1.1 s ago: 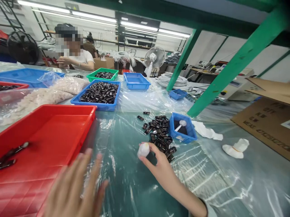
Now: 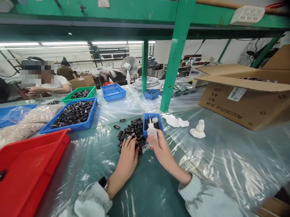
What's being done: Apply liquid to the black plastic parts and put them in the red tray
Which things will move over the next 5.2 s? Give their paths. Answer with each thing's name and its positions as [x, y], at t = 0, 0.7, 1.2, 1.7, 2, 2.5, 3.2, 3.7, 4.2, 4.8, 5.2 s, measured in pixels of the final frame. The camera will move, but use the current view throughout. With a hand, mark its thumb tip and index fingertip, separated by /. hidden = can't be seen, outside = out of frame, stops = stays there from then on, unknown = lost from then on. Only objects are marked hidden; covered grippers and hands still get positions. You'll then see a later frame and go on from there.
translucent squeeze bottle with yellow nozzle: [152, 134] [149, 136] [146, 138] [148, 135] [149, 134] [150, 133] [152, 131] [152, 131] [154, 130] [151, 133] [151, 134]
pile of black plastic parts: [132, 134] [128, 135] [123, 138] [123, 138] [123, 138] [122, 139] [121, 138] [120, 138] [119, 135] [114, 148] [105, 142]
left hand: [140, 147]/[140, 141] [135, 148]/[135, 143] [136, 137]/[136, 132] [140, 139]/[140, 134] [140, 142]/[140, 137] [131, 138]/[130, 133] [140, 138]/[139, 133] [138, 135]/[138, 130] [144, 124]/[144, 118] [124, 135]/[123, 129] [136, 124]/[135, 119]
right hand: [147, 134]/[146, 131] [143, 137]/[142, 133] [141, 139]/[140, 136] [143, 136]/[142, 133] [144, 135]/[144, 131] [144, 134]/[144, 131] [146, 132]/[146, 130] [147, 132]/[146, 130] [151, 130]/[149, 129] [148, 133]/[147, 133] [147, 134]/[147, 132]

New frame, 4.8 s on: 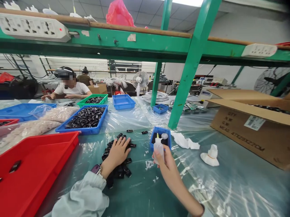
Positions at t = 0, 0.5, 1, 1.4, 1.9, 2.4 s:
translucent squeeze bottle with yellow nozzle: [159, 150] [159, 151] [155, 152] [150, 158] [118, 170] [119, 172]
pile of black plastic parts: [117, 158] [110, 150] [112, 156] stops
black plastic part: hidden hidden hidden [109, 180] [108, 178] [91, 188]
left hand: [130, 147]/[130, 140] [143, 137]/[142, 131] [130, 148]/[129, 141] [105, 185]/[110, 171] [89, 193]/[102, 181] [89, 192]/[96, 188]
right hand: [155, 149]/[154, 148] [155, 150]/[155, 147] [151, 154]/[152, 150] [146, 160]/[147, 155] [114, 171]/[115, 169] [115, 171]/[116, 170]

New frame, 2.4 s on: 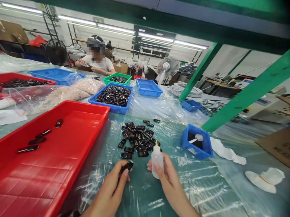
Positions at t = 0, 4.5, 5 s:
translucent squeeze bottle with yellow nozzle: [157, 162] hidden [169, 165]
black plastic part: [127, 166] [135, 198] [128, 179]
left hand: [127, 170]/[131, 168] [138, 203]/[141, 192] [128, 179]/[135, 176]

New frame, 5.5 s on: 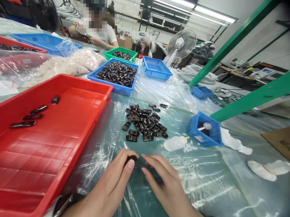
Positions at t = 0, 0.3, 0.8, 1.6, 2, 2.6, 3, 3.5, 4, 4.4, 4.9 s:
translucent squeeze bottle with yellow nozzle: [175, 143] [175, 143] [175, 143] [175, 143] [175, 143] [175, 143] [176, 143] [176, 144] [177, 148] [175, 166] [181, 175]
black plastic part: [132, 159] [139, 171] [136, 170] [139, 182] [67, 130] [60, 103] stops
black plastic part: [131, 139] [131, 139] [131, 139] [131, 139] [131, 139] [137, 146] [133, 146] [137, 149] [131, 160] [138, 156] [139, 159]
left hand: [133, 159]/[140, 158] [137, 176]/[148, 163] [137, 174]/[144, 166] [142, 184]/[147, 173] [98, 148]/[97, 115] [130, 150]/[140, 142] [136, 150]/[134, 141] [139, 148]/[143, 148] [140, 154]/[131, 167] [139, 157]/[147, 153] [141, 162]/[147, 154]
right hand: [147, 168]/[141, 160] [141, 166]/[131, 167] [145, 166]/[149, 167] [146, 183]/[148, 177] [171, 174]/[165, 177] [206, 146]/[204, 145] [169, 142]/[174, 135] [168, 143]/[168, 138] [172, 147]/[174, 140] [168, 168]/[169, 153] [172, 177]/[171, 162]

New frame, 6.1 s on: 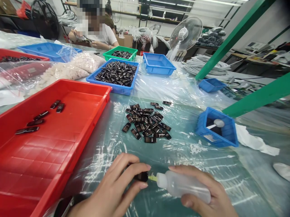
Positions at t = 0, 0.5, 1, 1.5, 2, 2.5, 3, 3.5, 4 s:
translucent squeeze bottle with yellow nozzle: [184, 186] [184, 186] [184, 186] [185, 183] [187, 182] [186, 182] [185, 157] [182, 150] [182, 150]
black plastic part: [142, 176] [142, 177] [142, 180] [144, 174] [142, 175] [143, 177] [133, 161] [135, 155] [145, 169]
left hand: [142, 179]/[149, 169] [143, 181]/[150, 170] [145, 182]/[150, 173] [135, 175]/[149, 167] [140, 176]/[147, 163] [140, 178]/[146, 167] [129, 164]/[140, 151] [130, 162]/[136, 148] [136, 177]/[148, 166]

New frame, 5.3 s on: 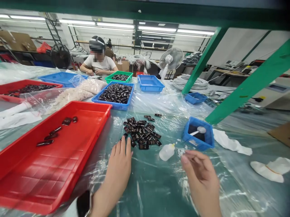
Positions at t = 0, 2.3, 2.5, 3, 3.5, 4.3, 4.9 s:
translucent squeeze bottle with yellow nozzle: [167, 152] [164, 178] [164, 175] [164, 175] [165, 177] [164, 175] [164, 174]
black plastic part: [125, 137] [133, 165] [135, 168] [136, 172] [136, 172] [136, 171] [137, 175]
left hand: [128, 149]/[129, 139] [130, 165]/[137, 158] [131, 168]/[139, 161] [132, 171]/[140, 165] [133, 174]/[139, 166] [132, 173]/[139, 160] [134, 177]/[141, 166]
right hand: [181, 156]/[183, 153] [158, 183]/[158, 167] [160, 181]/[156, 166] [161, 181]/[156, 166] [160, 183]/[157, 167] [159, 182]/[155, 166] [160, 184]/[157, 165]

